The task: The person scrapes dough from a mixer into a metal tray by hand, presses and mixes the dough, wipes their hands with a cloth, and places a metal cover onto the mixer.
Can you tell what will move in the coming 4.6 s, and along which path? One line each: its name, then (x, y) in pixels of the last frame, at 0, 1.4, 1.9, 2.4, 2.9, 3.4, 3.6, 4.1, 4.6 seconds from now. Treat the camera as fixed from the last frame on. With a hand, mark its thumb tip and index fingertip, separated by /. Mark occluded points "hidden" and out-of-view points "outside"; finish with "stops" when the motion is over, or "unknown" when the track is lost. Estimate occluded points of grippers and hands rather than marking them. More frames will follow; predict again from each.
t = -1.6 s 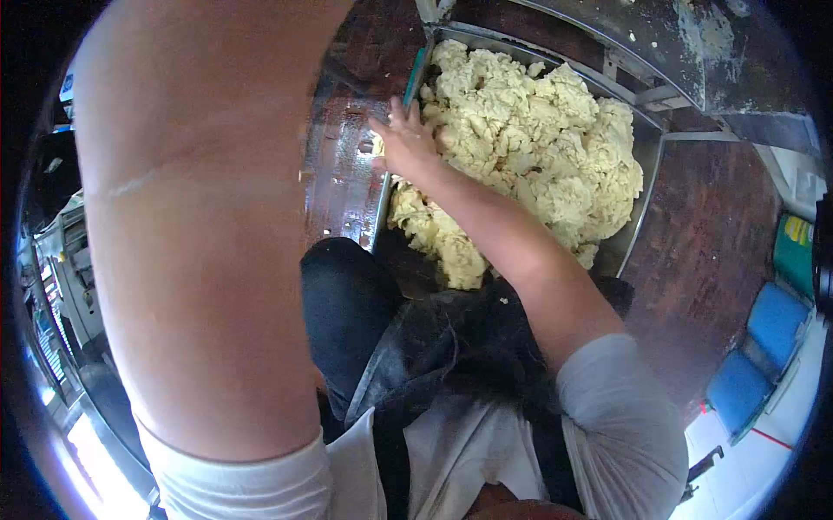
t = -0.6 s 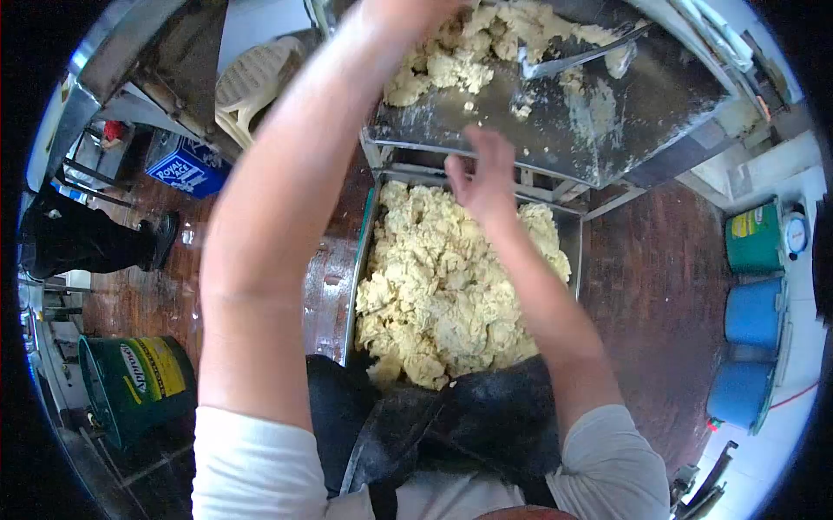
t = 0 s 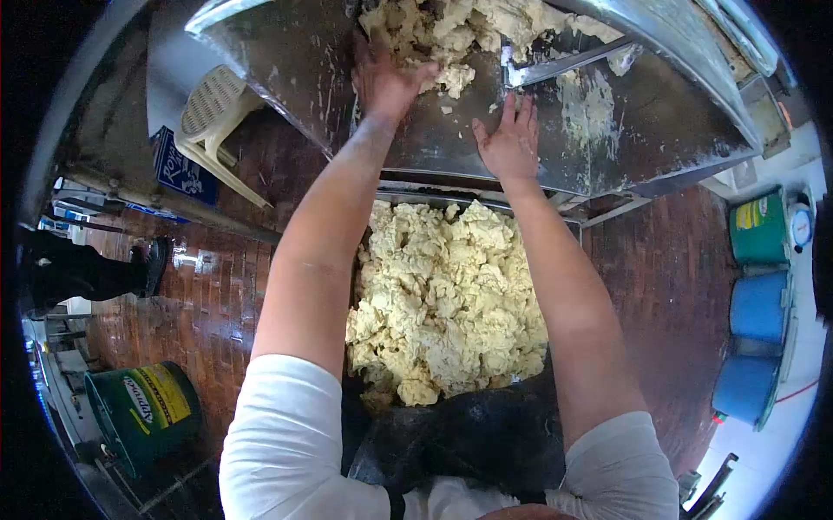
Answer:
large pale dough clump: (423, 45) (435, 71) (443, 75) (434, 87) (458, 238) (418, 257) (410, 246) hidden hidden
left hand: (439, 68)/(376, 24) (426, 13)/outside (439, 53)/(430, 17) (438, 68)/(437, 39) (465, 274)/(458, 235) (441, 275)/(436, 253) (442, 257)/(433, 235) (472, 52)/(450, 25) (469, 56)/(450, 28)
right hand: (478, 117)/(515, 90) (478, 116)/(509, 96) (479, 118)/(508, 98) (479, 117)/(507, 98) (499, 116)/(514, 94) (496, 117)/(512, 96) (496, 115)/(512, 96) (494, 120)/(510, 98) (494, 121)/(511, 96)

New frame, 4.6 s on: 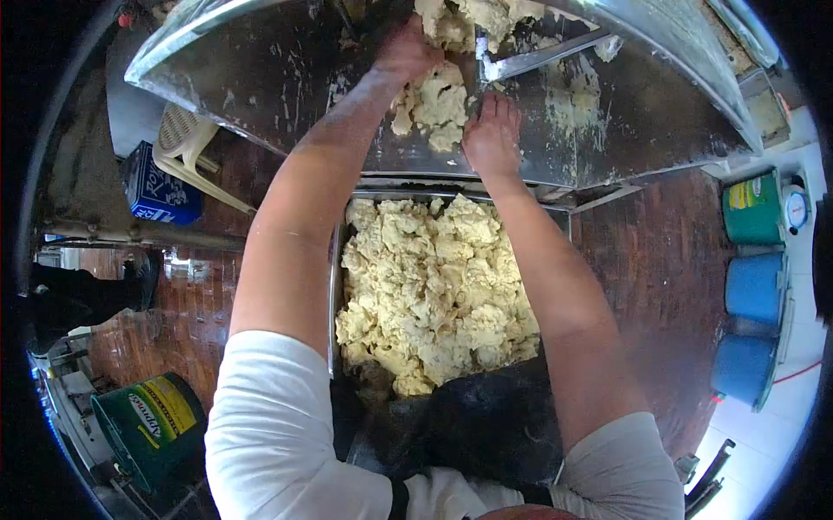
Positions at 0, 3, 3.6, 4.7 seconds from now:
left hand: (445, 47)/(424, 18) (504, 380)/(514, 374) (430, 50)/(394, 29) outside
right hand: (473, 114)/(490, 87) (493, 133)/(496, 110) stops

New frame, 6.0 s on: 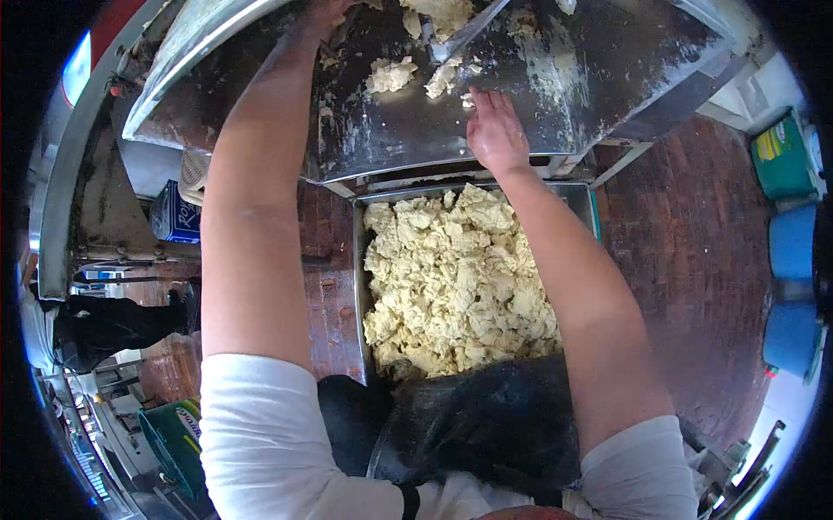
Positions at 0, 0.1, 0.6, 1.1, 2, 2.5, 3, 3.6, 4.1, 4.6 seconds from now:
small pale dough lump: (391, 74) (391, 74) (391, 74) (395, 74) (468, 169) hidden hidden hidden hidden hidden
small pale dough lump: hidden hidden hidden hidden hidden (418, 29) (418, 29) (418, 29) (419, 18) (423, 64)
left hand: outside outside outside (394, 31)/(387, 32) (467, 193)/(472, 167) (422, 202)/(416, 186) (435, 81)/(417, 68) (376, 113)/(372, 96) (371, 110)/(360, 95) (373, 108)/(362, 92)
right hand: (476, 114)/(476, 85) (477, 114)/(475, 85) (476, 114)/(474, 85) (476, 115)/(473, 86) (503, 109)/(509, 71) (493, 113)/(493, 76) (490, 114)/(489, 76) (488, 113)/(489, 77) (396, 43)/(429, 11) (431, 78)/(415, 43)

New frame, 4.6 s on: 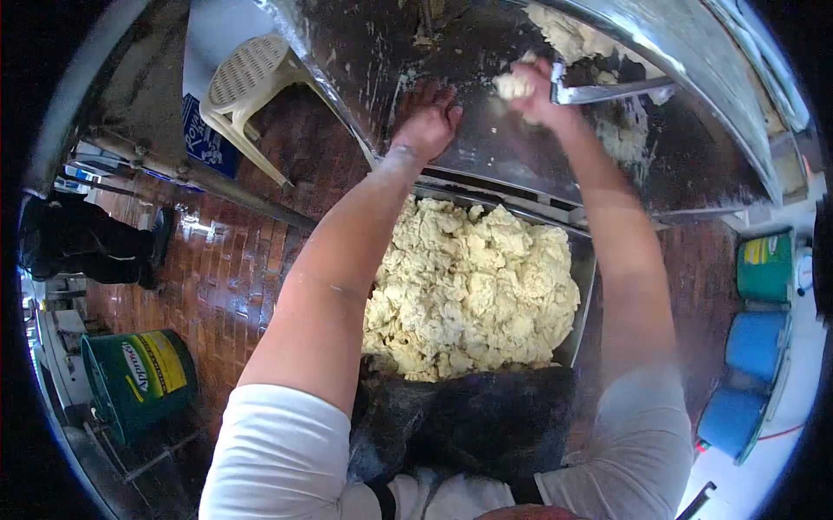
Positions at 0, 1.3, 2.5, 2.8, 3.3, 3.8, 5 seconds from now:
pale dough scraps: (573, 34) (573, 34) (586, 37) (541, 41) (545, 109) stops
left hand: (458, 107)/(450, 86) (443, 112)/(445, 98) (443, 113)/(440, 104) stops
right hand: (515, 101)/(516, 64) (586, 95)/(595, 82) (537, 26)/(547, 27) (563, 22)/(571, 19) (533, 46)/(551, 37) (511, 34)/(515, 26) (582, 43)/(582, 39)

